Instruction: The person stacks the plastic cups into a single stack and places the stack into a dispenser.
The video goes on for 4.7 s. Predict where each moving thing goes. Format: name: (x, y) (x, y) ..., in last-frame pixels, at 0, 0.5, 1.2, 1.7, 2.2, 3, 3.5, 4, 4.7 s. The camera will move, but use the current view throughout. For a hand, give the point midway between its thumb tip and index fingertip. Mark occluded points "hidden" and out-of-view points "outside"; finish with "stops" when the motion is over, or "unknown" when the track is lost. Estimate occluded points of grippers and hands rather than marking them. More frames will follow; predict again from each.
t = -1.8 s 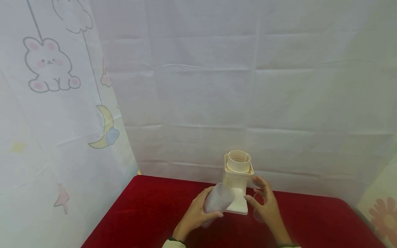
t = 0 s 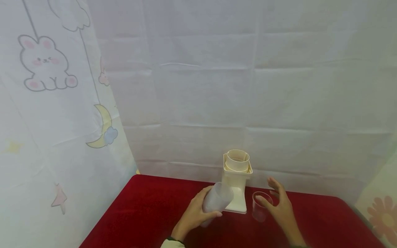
single clear plastic cup: (261, 206) (261, 206) (261, 206) (261, 206) (260, 204) (261, 203) (261, 201) stops
right hand: (269, 187) (271, 190) (271, 194) (270, 196) (265, 198) (266, 196) (268, 194) stops

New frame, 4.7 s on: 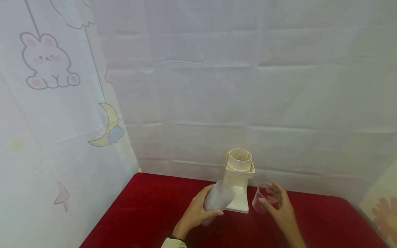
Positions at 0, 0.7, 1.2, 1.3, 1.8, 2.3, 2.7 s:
single clear plastic cup: (264, 198) (263, 195) (263, 193) (263, 192) (262, 191) stops

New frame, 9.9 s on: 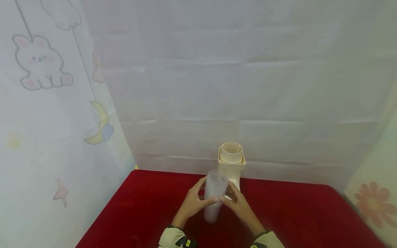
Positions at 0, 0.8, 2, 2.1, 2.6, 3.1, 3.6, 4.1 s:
stack of translucent plastic cups: (215, 195) (224, 193) (232, 179) (232, 178) (233, 170) (232, 163) (235, 157) (235, 149)
left hand: (218, 187) (228, 185) (235, 168) (235, 166) (237, 158) (235, 153) (238, 147) (238, 139)
right hand: (227, 188) (237, 184) (245, 169) (245, 167) (245, 161) (244, 154) (247, 148) (249, 141)

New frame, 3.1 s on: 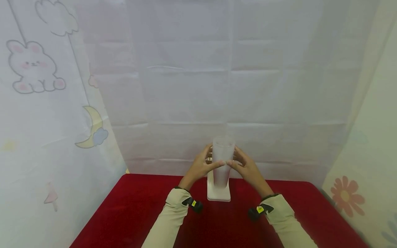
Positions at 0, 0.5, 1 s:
stack of translucent plastic cups: (223, 162) (226, 156) (226, 149)
left hand: (226, 152) (229, 147) (229, 140)
right hand: (234, 153) (237, 148) (238, 141)

